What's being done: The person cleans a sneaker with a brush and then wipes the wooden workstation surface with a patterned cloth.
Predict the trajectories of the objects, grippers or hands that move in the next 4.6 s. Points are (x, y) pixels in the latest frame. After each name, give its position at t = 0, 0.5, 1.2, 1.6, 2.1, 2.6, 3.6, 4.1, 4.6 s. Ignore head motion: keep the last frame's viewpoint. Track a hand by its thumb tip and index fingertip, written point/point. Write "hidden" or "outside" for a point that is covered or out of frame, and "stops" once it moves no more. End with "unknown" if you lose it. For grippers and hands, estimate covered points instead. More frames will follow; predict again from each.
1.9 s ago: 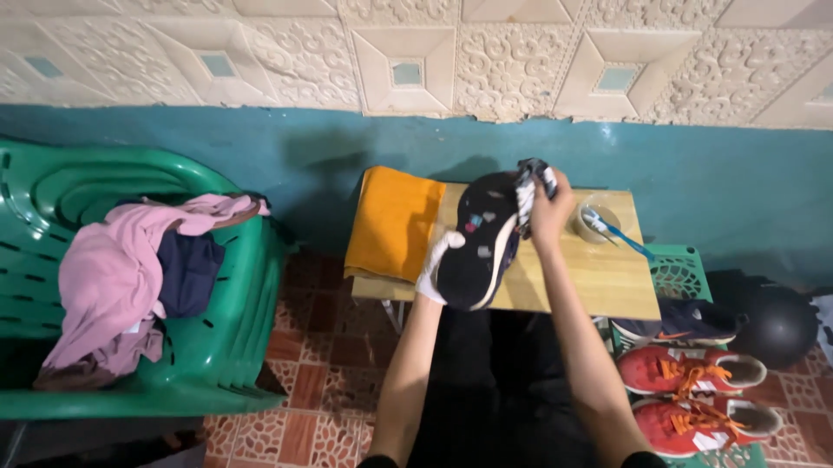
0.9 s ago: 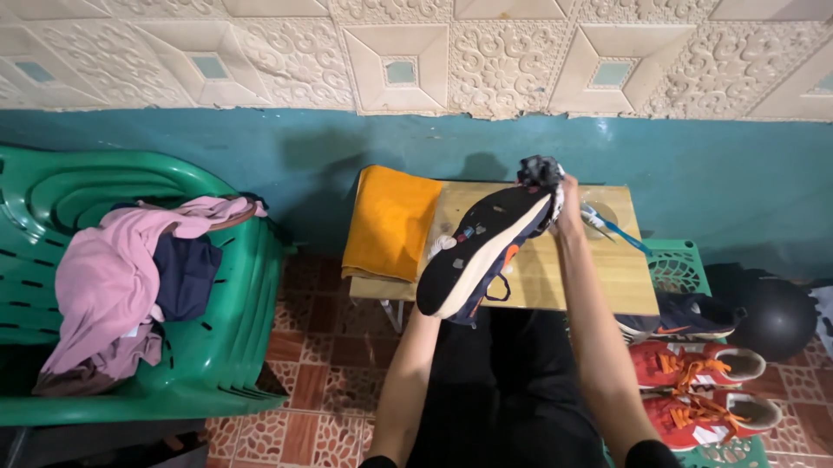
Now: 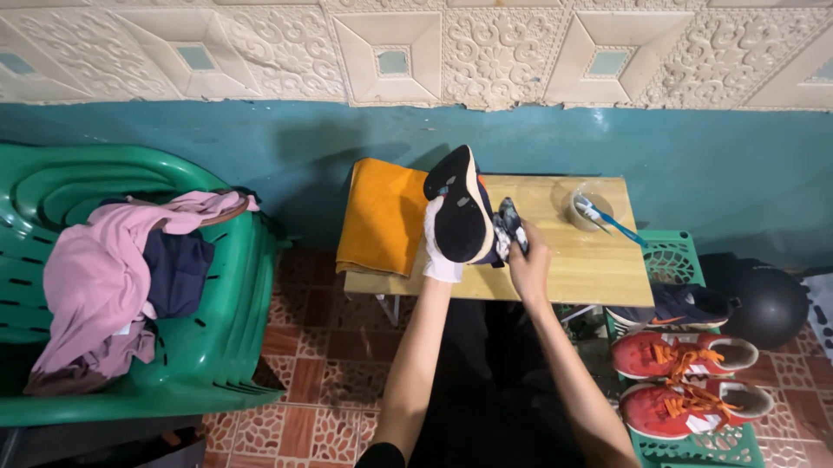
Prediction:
navy sneaker with orange swoosh: (462, 208) (460, 210) (485, 218) (489, 226) (490, 230) (495, 256) (491, 256) (496, 214) (492, 219)
dark floral patterned cloth: (509, 229) (511, 251) (520, 201) (513, 211) (542, 181) (552, 175) (530, 174) (540, 181) (534, 192)
left hand: (434, 200)/(447, 204) (441, 191)/(456, 190) (463, 172)/(472, 190) (492, 211)/(491, 219) (490, 208)/(482, 218) (483, 241)/(483, 241) (496, 232)/(489, 234) (499, 201)/(486, 210) (478, 207)/(474, 180)
right hand: (512, 238)/(516, 213) (505, 264)/(507, 241) (519, 212)/(522, 190) (519, 224)/(519, 200) (542, 201)/(549, 171) (562, 182)/(559, 156) (540, 171)/(535, 172) (523, 170)/(517, 182) (517, 171)/(529, 172)

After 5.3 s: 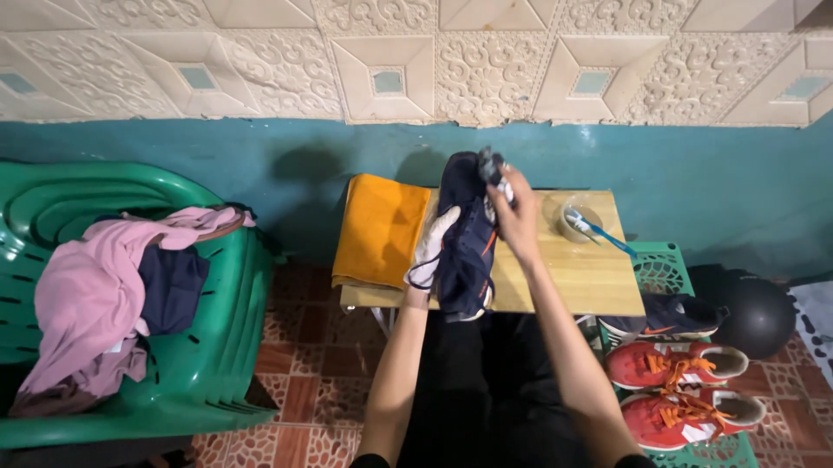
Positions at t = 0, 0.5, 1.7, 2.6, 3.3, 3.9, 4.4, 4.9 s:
navy sneaker with orange swoosh: (466, 237) (471, 246) (473, 260) (470, 261) (470, 269) (460, 226) (446, 212) (439, 199)
dark floral patterned cloth: (495, 174) (501, 192) (499, 160) (498, 171) (496, 176) (490, 216) (500, 208) (501, 248)
left hand: (455, 210)/(447, 189) (459, 219)/(465, 209) (465, 228)/(470, 218) (446, 234)/(455, 226) (443, 232)/(449, 224) (450, 189)/(453, 184) (425, 192)/(411, 194) (422, 184)/(408, 191)
right hand: (489, 186)/(495, 167) (499, 199)/(500, 176) (498, 173)/(497, 156) (498, 178)/(497, 164) (490, 183)/(491, 170) (483, 225)/(486, 213) (494, 209)/(499, 202) (510, 235)/(511, 232)

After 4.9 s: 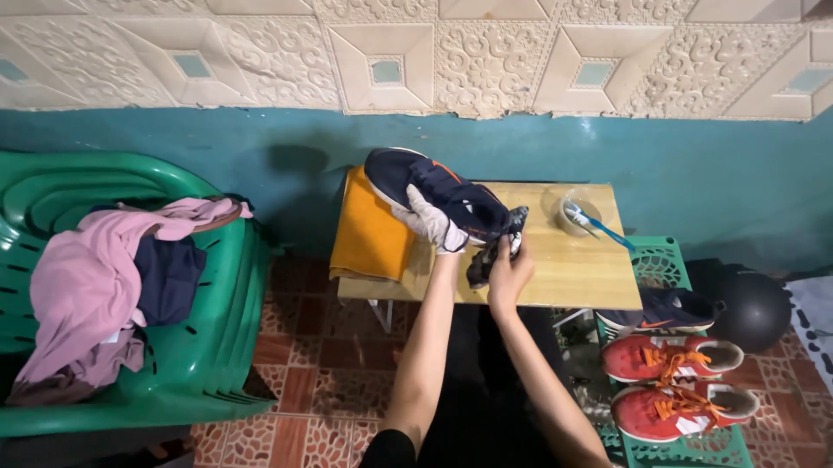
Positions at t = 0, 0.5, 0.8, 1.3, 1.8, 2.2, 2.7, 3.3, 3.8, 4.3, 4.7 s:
navy sneaker with orange swoosh: (437, 195) (450, 204) (477, 220) (496, 221) (444, 200) (459, 188) (484, 196) (503, 191) (511, 185) (701, 159) (783, 193)
dark floral patterned cloth: (498, 247) (536, 228) (701, 224) (588, 239) (507, 238) (457, 237) stops
left hand: (420, 180)/(406, 187) (428, 184)/(406, 194) (468, 191)/(451, 192) (496, 183)/(482, 173) (416, 161)/(409, 170) (448, 173)/(415, 182) (427, 184)/(431, 186) (429, 217)/(398, 204) (455, 201)/(426, 198) (613, 152)/(601, 144) (730, 182)/(695, 178)
right hand: (508, 233)/(509, 230) (547, 210)/(556, 201) (731, 211)/(740, 201) (610, 227)/(643, 199) (486, 202)/(488, 191) (535, 207)/(535, 195) (549, 210)/(550, 201) (573, 205)/(559, 201) (583, 198)/(577, 193) (786, 185)/(804, 178) (804, 209)/outside

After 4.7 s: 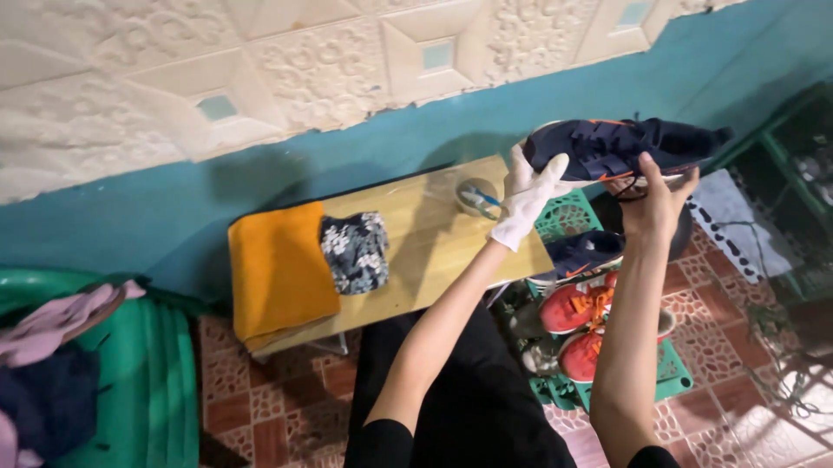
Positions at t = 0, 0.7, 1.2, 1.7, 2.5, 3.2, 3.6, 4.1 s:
navy sneaker with orange swoosh: (618, 149) (595, 201) (571, 210) (569, 218) (583, 228) stops
dark floral patterned cloth: (354, 252) (354, 252) (354, 252) (354, 252) (404, 247) (394, 215) (414, 247) (391, 272)
left hand: (564, 156)/(541, 153) (586, 161)/(566, 152) (580, 156)/(568, 147) (560, 149)/(557, 142) (435, 255)/(411, 228) (423, 209)/(415, 191) (456, 260)/(454, 243) (393, 271)/(393, 252)
right hand: (643, 157)/(693, 161) (610, 195)/(659, 187) (581, 212)/(622, 204) (591, 217)/(618, 220) (500, 222)/(483, 213) (467, 251)/(456, 243) stops

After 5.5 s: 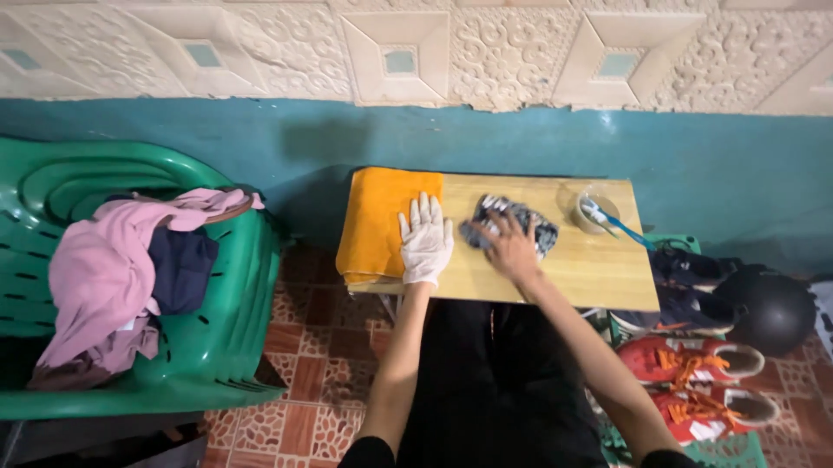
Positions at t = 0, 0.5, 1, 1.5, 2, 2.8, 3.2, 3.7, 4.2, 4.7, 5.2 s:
dark floral patterned cloth: (510, 227) (510, 242) (510, 194) (502, 229) (490, 214) (500, 197) (538, 247) (519, 178) (513, 237) (491, 209) (523, 194)
right hand: (486, 245)/(471, 223) (499, 245)/(491, 216) (485, 193)/(491, 173) (479, 244)/(471, 215) (482, 221)/(464, 203) (506, 204)/(494, 178) (510, 258)/(512, 226) (529, 192)/(519, 170) (499, 254)/(487, 230) (478, 219)/(469, 197) (510, 193)/(500, 175)

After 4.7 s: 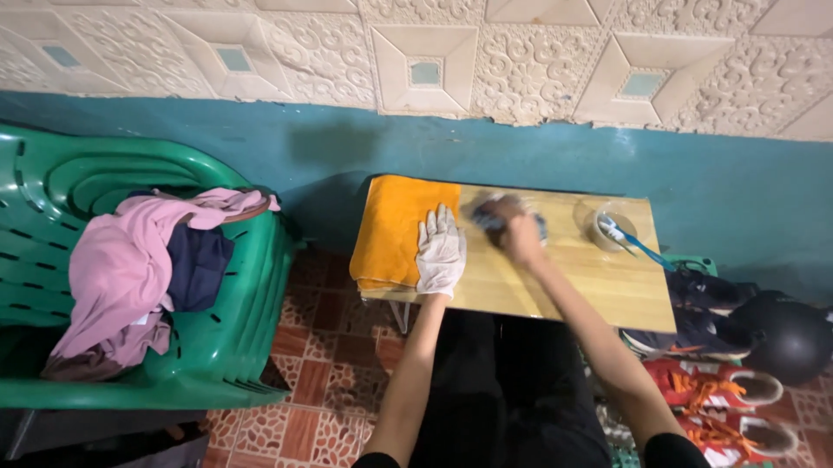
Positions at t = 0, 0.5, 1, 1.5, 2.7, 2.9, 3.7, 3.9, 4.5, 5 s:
dark floral patterned cloth: (508, 220) (539, 207) (514, 210) (485, 239) (597, 293) (603, 297) (660, 230) (644, 220) (636, 275) (631, 205)
clear plastic cup with blue toothbrush: (613, 227) (613, 227) (613, 227) (613, 227) (613, 227) (613, 230) (595, 201) (591, 194) (590, 189) (593, 204)
left hand: (460, 237)/(448, 210) (461, 235)/(449, 211) (446, 233)/(446, 215) (443, 226)/(439, 211) (635, 266)/(623, 192) (643, 264)/(639, 193) (619, 220)/(605, 162) (610, 210)/(594, 154) (613, 196)/(590, 144) (622, 211)/(591, 160)
right hand: (494, 230)/(485, 207) (525, 206)/(516, 187) (497, 220)/(487, 202) (476, 262)/(450, 248) (580, 313)/(560, 287) (584, 315)/(567, 289) (634, 237)/(637, 214) (620, 221)/(619, 199) (638, 291)/(612, 268) (631, 204)/(618, 186)

